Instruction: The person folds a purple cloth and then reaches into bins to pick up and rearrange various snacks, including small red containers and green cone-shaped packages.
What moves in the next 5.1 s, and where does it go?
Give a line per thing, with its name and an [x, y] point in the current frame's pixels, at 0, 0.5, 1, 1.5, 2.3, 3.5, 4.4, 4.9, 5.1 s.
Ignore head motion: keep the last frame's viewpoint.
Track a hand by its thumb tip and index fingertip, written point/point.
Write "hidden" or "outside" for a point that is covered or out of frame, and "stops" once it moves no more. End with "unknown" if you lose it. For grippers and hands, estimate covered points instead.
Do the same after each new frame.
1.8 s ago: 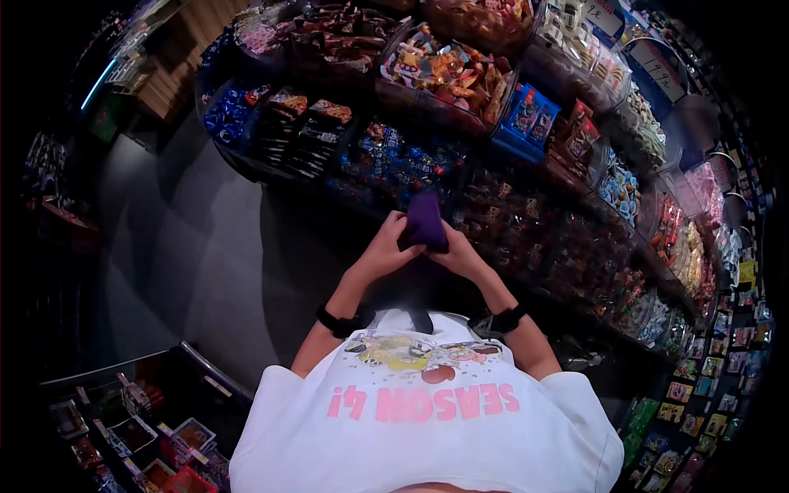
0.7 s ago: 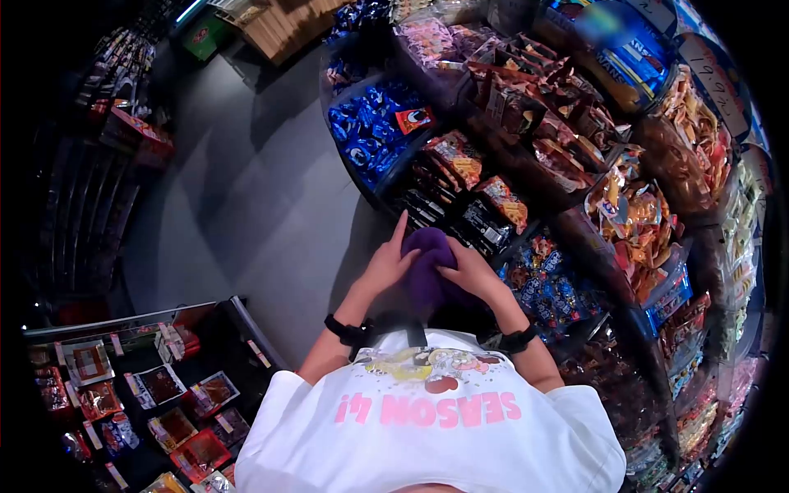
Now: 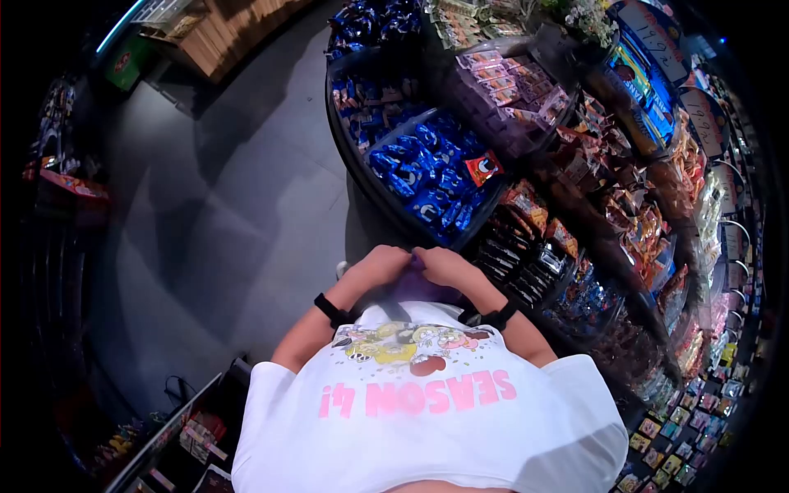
purple cloth: [415, 274] [360, 195] [354, 164] [337, 120] [326, 83] outside outside outside outside
left hand: [402, 267]/[404, 263] [356, 195]/[362, 160] [352, 159]/[363, 154] [329, 114]/[343, 108] [322, 71]/[330, 78] outside outside outside outside
right hand: [426, 267]/[415, 252] [375, 199]/[368, 162] [368, 165]/[371, 148] [330, 120]/[342, 118] [324, 83]/[332, 88] outside outside outside outside

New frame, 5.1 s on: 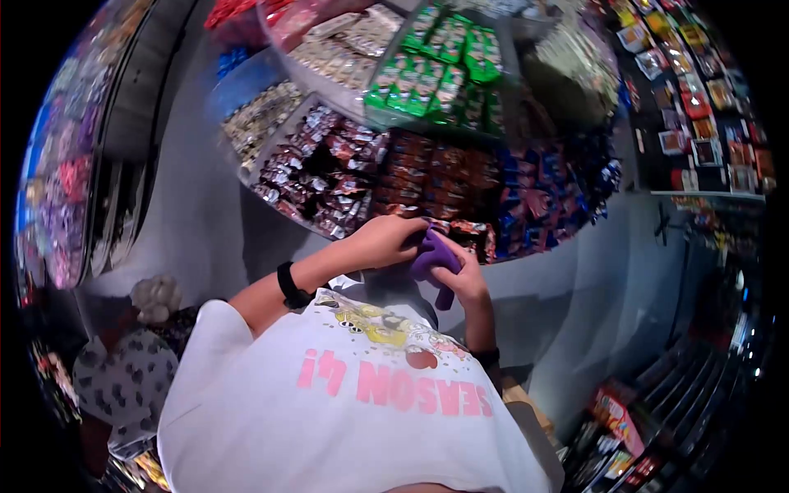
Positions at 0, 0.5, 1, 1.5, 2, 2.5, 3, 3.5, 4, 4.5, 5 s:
purple cloth: [434, 259] [311, 199] [234, 172] [215, 149] [192, 109] [192, 37] [203, 2] outside [185, 35] [210, 18] [210, 18]
left hand: [412, 247]/[424, 223] [280, 191]/[299, 171] [223, 164]/[238, 155] [208, 140]/[215, 137] [181, 109]/[186, 107] [183, 38]/[191, 31] outside outside outside stops
right hand: [432, 266]/[431, 228] [303, 204]/[311, 173] [229, 177]/[233, 161] [209, 150]/[218, 141] [181, 116]/[191, 112] [184, 39]/[192, 35] [192, 8]/outside outside [187, 30]/[193, 35] [223, 39]/[229, 39] [223, 1]/outside

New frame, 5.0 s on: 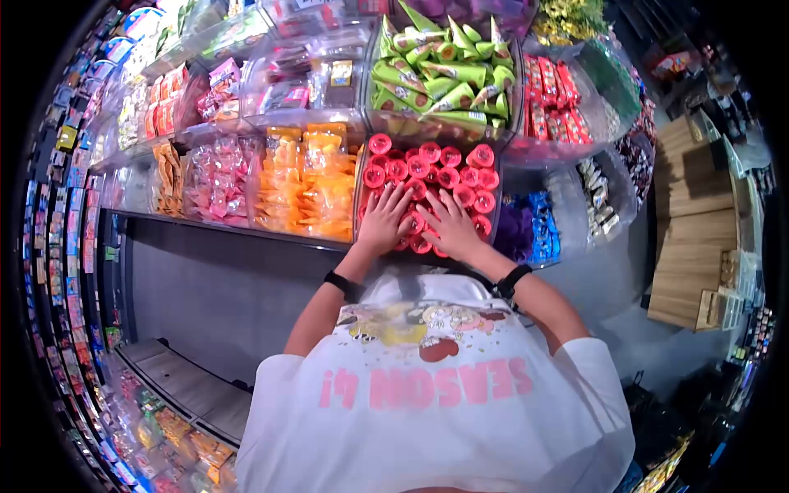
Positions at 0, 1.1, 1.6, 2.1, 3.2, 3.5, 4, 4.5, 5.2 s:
first handful of green snack cones: hidden hidden [466, 108] [468, 91] [551, 76] [551, 104] [559, 107] [559, 107] hidden
second handful of green snack cones: hidden hidden hidden hidden hidden [460, 94] [459, 91] [472, 93] [554, 107]
third handful of green snack cones: hidden hidden hidden hidden hidden hidden [395, 84] [393, 79] [416, 96]
left hand: [412, 216]/[410, 186] [404, 223]/[410, 185] [370, 166]/[379, 137] [415, 99]/[410, 62] [422, 98]/[419, 70] [422, 97]/[419, 69] [415, 89]/[416, 61] [408, 86]/[412, 64] [409, 108]/[422, 74]
right hand: [424, 231]/[420, 203] [423, 237]/[424, 207] [450, 173]/[459, 145] [454, 88]/[492, 57] [542, 83]/[561, 74] [550, 112]/[563, 99] [461, 103]/[443, 74] [466, 103]/[457, 76] [527, 90]/[527, 66]

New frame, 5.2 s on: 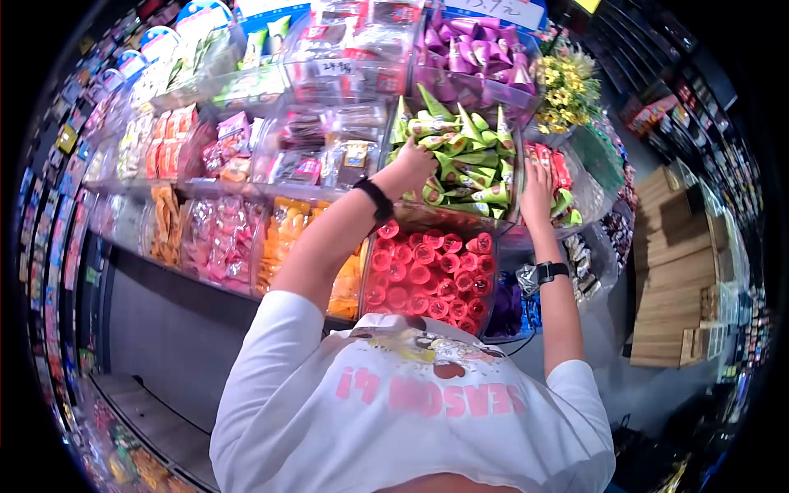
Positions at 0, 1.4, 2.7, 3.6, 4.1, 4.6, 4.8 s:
third handful of green snack cones: [427, 185] [325, 170] stops
fourth handful of green snack cones: hidden [487, 196] [567, 155] [559, 197] stops
fifth handful of green snack cones: hidden [425, 191] [365, 114] [309, 140] stops
sixth handful of green snack cones: hidden hidden hidden [474, 146] [476, 153] [474, 156] [490, 141]
seventh handful of green snack cones: hidden hidden hidden [431, 146] [443, 154] [449, 162] [460, 139]
left hand: [419, 196]/[432, 161] [417, 196]/[430, 180] [345, 128]/[351, 108] [440, 150]/[454, 121] [439, 159]/[458, 140] [435, 158]/[451, 145] [447, 134]/[462, 120]
right hand: [527, 180]/[529, 158] [490, 202]/[487, 177] [551, 173]/[561, 152] [468, 174]/[469, 134] [469, 178]/[474, 140] [482, 172]/[471, 148] [489, 152]/[491, 124]

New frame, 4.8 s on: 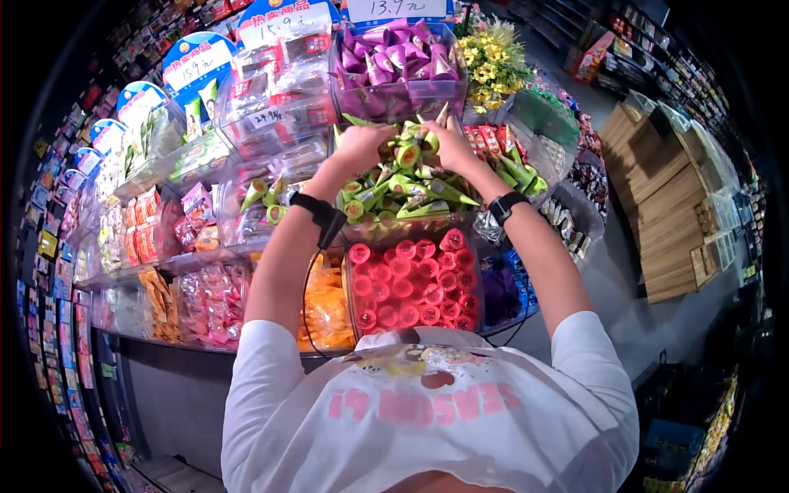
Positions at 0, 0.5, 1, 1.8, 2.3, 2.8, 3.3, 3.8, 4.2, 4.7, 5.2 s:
sixth handful of green snack cones: [430, 139] [487, 135] [486, 135] [480, 135] [480, 135] [480, 135] [480, 135] [480, 135] hidden hidden hidden
seventh handful of green snack cones: [399, 148] [283, 144] [277, 156] [279, 158] [279, 158] [279, 158] [279, 158] [279, 158] hidden hidden hidden
eighth handful of green snack cones: hidden hidden hidden [411, 147] [411, 146] [407, 148] [407, 149] [410, 148] [456, 98] [475, 121] [481, 128]
ninth handful of green snack cones: hidden hidden hidden [362, 134] [369, 139] [370, 144] [372, 141] [373, 132] [279, 115] [268, 159] [261, 160]
left hand: [383, 148]/[393, 129] [281, 147]/[273, 134] [276, 166]/[263, 145] [347, 166]/[353, 129] [369, 141]/[376, 118] [366, 141]/[370, 123] [376, 161]/[369, 132] [378, 151]/[369, 119] [296, 130]/[273, 110] [262, 168]/[242, 143] [308, 165]/[299, 136]
right hand: [431, 151]/[424, 123] [493, 153]/[501, 127] [493, 137]/[505, 108] [428, 161]/[401, 122] [424, 152]/[390, 121] [415, 154]/[386, 126] [416, 158]/[391, 133] [421, 151]/[416, 142] [445, 87]/[454, 71] [473, 119]/[475, 100] [465, 130]/[463, 111]

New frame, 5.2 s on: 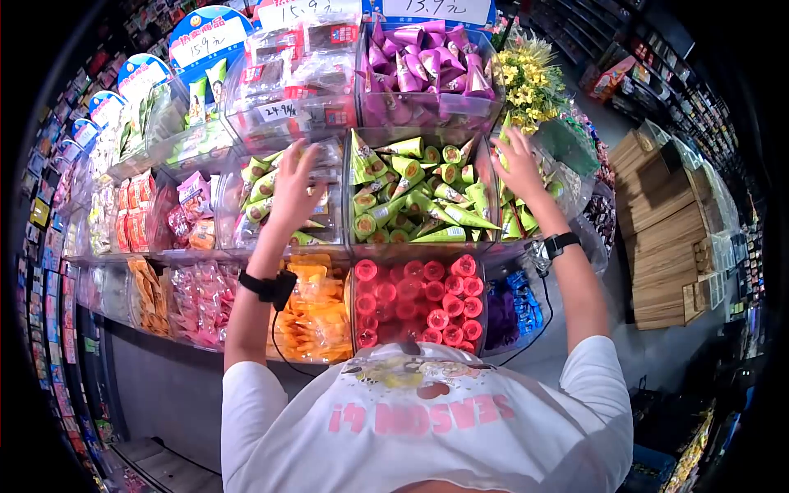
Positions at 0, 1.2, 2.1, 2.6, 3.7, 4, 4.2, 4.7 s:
tenth handful of green snack cones: [461, 212] [456, 206] [539, 166] [535, 174] [539, 186] [545, 191] stops
eleventh handful of green snack cones: [385, 213] [393, 212] [252, 152] [251, 176] [248, 185] stops
left hand: [323, 175]/[316, 141] [405, 208]/[418, 187] [264, 164]/[240, 145] [255, 186]/[228, 172] [268, 221]/[240, 201] [370, 208]/[372, 176] [372, 178]/[381, 151] [380, 174]/[378, 153]
right hand: [494, 155]/[495, 134] [463, 198]/[451, 191] [530, 168]/[549, 146] [529, 168]/[544, 151] [529, 181]/[547, 158] [441, 215]/[421, 169] [423, 192]/[393, 156] [414, 168]/[408, 157]

